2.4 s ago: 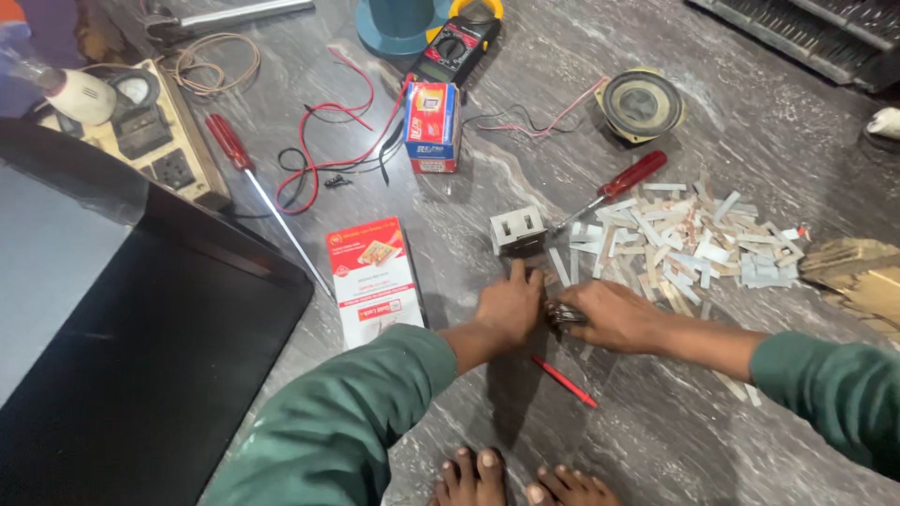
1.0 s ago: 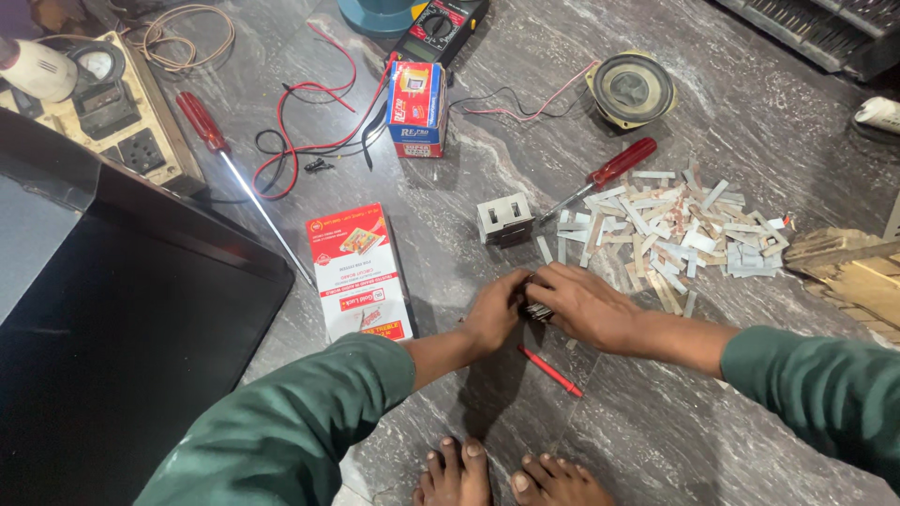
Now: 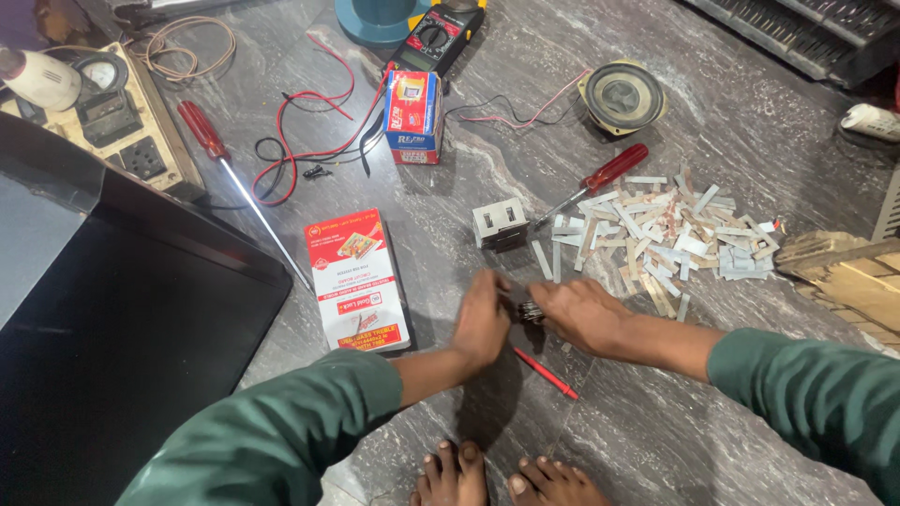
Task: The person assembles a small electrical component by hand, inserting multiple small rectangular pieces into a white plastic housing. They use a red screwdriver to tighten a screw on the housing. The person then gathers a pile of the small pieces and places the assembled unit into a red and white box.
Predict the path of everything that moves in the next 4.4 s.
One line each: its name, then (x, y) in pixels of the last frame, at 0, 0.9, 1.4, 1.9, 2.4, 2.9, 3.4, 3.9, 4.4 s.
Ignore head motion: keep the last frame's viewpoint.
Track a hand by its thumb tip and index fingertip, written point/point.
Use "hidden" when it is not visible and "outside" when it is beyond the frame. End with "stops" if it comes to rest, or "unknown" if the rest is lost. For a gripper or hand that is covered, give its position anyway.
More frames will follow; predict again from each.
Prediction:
small stack of metal laminations: (527, 308) (536, 309) (546, 292) (532, 277) (551, 261) (545, 251) (544, 251) (544, 252) (539, 259)
left hand: (497, 305)/(505, 282) (509, 241)/(509, 231) (498, 251)/(488, 249) (506, 263)/(515, 272) (510, 264)/(512, 263) (509, 244)/(514, 247) (511, 249)/(528, 247) (520, 232)/(530, 243) (523, 234)/(531, 253)
right hand: (553, 316)/(544, 295) (552, 320)/(540, 296) (534, 313)/(534, 296) (528, 284)/(534, 264) (550, 257)/(561, 262) (554, 240)/(545, 252) (541, 240)/(556, 244) (541, 262)/(594, 205) (543, 292)/(542, 241)

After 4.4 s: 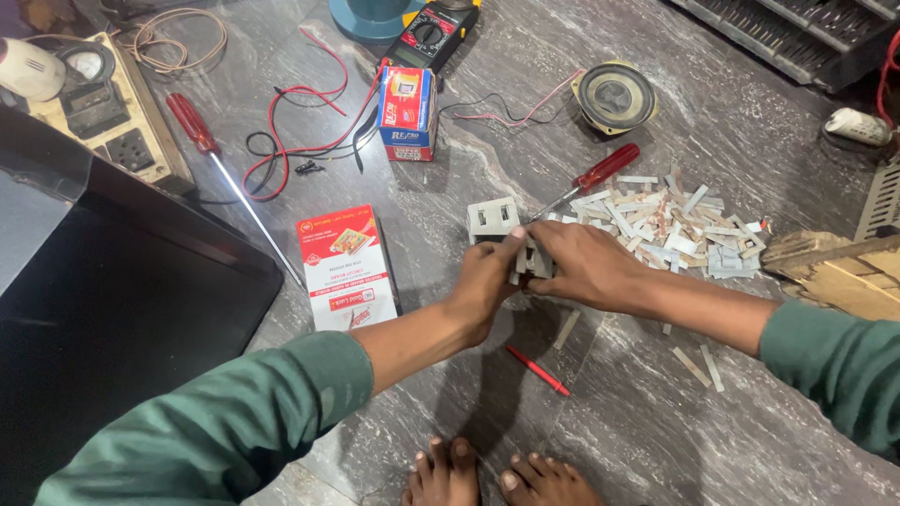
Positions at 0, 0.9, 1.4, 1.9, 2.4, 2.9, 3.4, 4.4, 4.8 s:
small stack of metal laminations: (532, 257) (550, 245) (586, 224) (511, 221) (493, 222) (486, 230) (490, 222) hidden hidden
left hand: (516, 232)/(524, 251) (538, 261)/(545, 273) (490, 322)/(497, 307) (493, 256)/(478, 186) (487, 244)/(476, 218) (481, 248)/(475, 211) (500, 247)/(480, 201) (503, 236)/(487, 210) (497, 234)/(488, 208)
right hand: (536, 290)/(535, 239) (548, 275)/(566, 229) (580, 251)/(605, 227) (531, 254)/(523, 210) (514, 244)/(499, 209) (505, 243)/(492, 214) (501, 242)/(485, 191) (524, 238)/(512, 209) (526, 239)/(527, 204)

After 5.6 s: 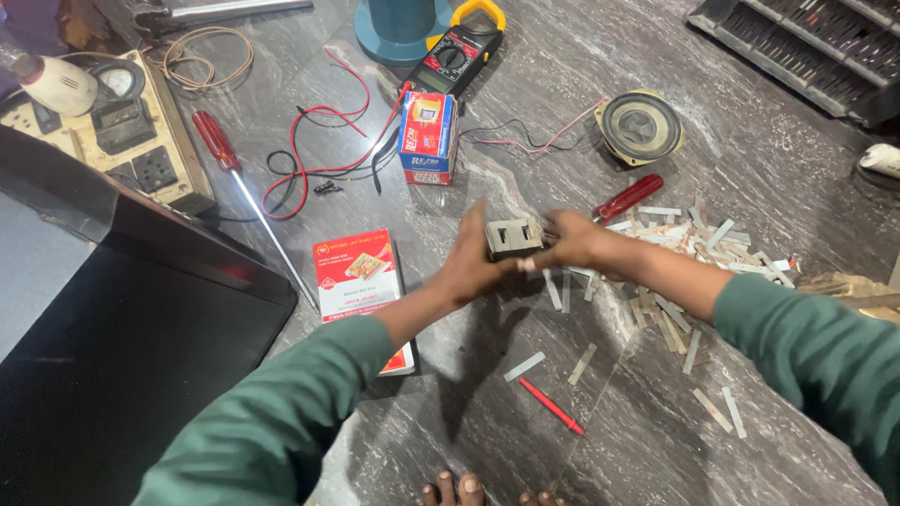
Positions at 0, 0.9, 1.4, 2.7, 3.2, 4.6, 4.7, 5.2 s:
left hand: (518, 261)/(479, 198) (502, 196)/(514, 237) (487, 193)/(515, 222) (488, 242)/(486, 211) (497, 268)/(497, 196) (495, 250)/(500, 224) (495, 249)/(497, 223) (501, 254)/(502, 232)
right hand: (527, 264)/(544, 215) (520, 177)/(521, 220) (536, 179)/(521, 239) (517, 274)/(530, 213) (523, 253)/(530, 222) (523, 268)/(516, 225) (524, 273)/(515, 220) (525, 269)/(520, 228)

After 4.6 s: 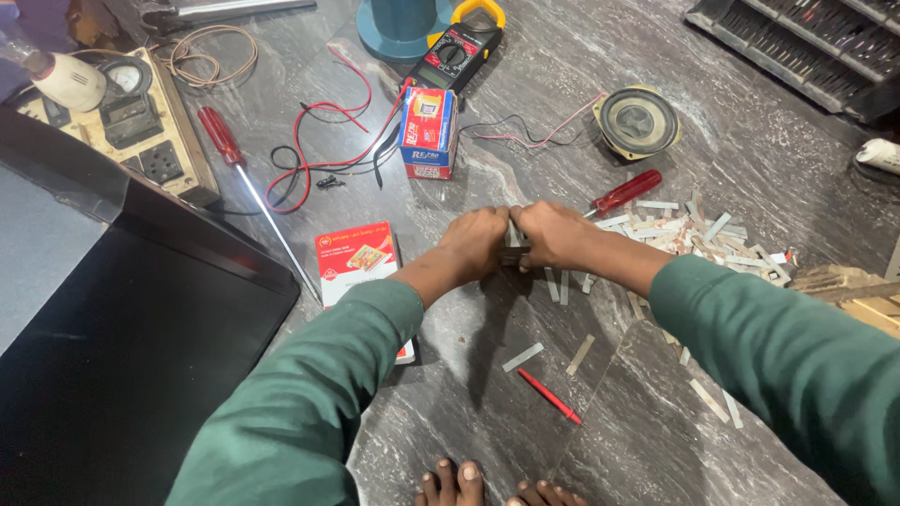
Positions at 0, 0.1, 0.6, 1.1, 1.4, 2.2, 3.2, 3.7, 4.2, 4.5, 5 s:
left hand: (495, 248)/(500, 222) (495, 247)/(497, 221) (501, 252)/(502, 230) (510, 259)/(499, 224) (504, 258)/(502, 224) (502, 269)/(504, 232) (498, 257)/(502, 233) (504, 246)/(513, 214) stops
right hand: (523, 265)/(516, 223) (524, 270)/(514, 218) (525, 266)/(519, 226) (519, 264)/(510, 219) (518, 260)/(519, 217) (523, 272)/(517, 229) (519, 265)/(516, 219) (527, 258)/(531, 211) stops

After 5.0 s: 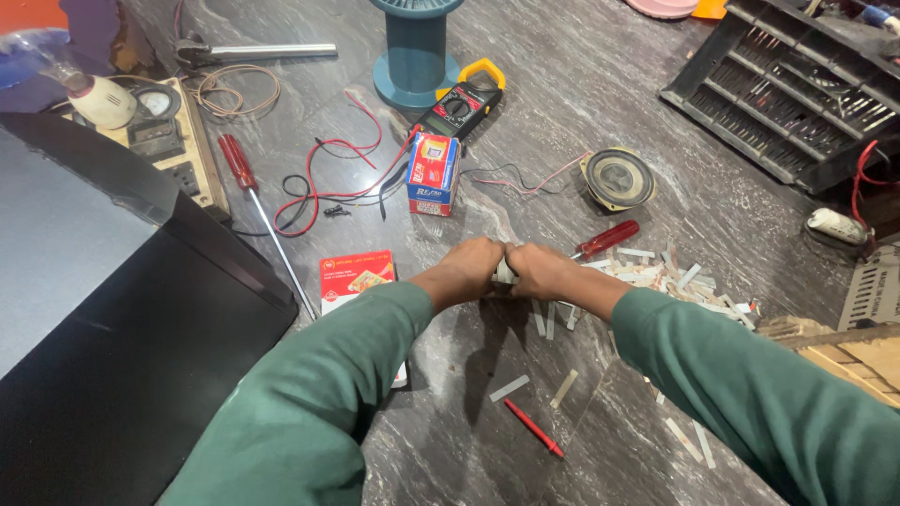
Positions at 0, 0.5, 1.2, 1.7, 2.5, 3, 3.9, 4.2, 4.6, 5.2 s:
red and white cardboard box: (357, 281) (357, 281) (357, 281) (357, 281) (357, 281) (357, 281) (357, 281) (357, 281) (359, 321) (350, 296)
left hand: (496, 291)/(499, 260) (499, 287)/(498, 259) (490, 293)/(493, 267) (490, 292)/(492, 269) (495, 293)/(494, 267) (495, 295)/(493, 260) (448, 275)/(455, 245) (398, 345)/(427, 290) (338, 400)/(432, 362) (398, 344)/(418, 292)

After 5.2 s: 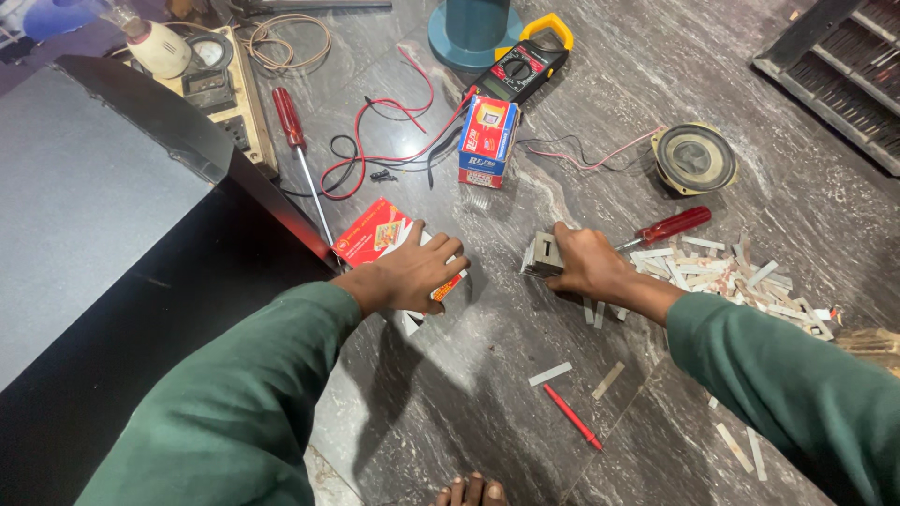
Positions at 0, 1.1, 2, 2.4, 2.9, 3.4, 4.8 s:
thick stack of metal laminations: (543, 254) (563, 218) (552, 207) (561, 210) (552, 214) (562, 210) (576, 193)
red and white cardboard box: (398, 263) (466, 213) (510, 245) (520, 244) (508, 251) (516, 269) (552, 269)
left hand: (436, 313)/(459, 262) (450, 268)/(450, 161) (511, 296)/(485, 172) (526, 294)/(497, 176) (527, 293)/(490, 184) (518, 248)/(493, 224) (525, 206)/(534, 186)
right hand: (549, 282)/(566, 246) (548, 237)/(567, 217) (529, 218)/(519, 209) (537, 224)/(534, 219) (528, 234)/(546, 218) (540, 235)/(570, 215) (576, 228)/(601, 181)

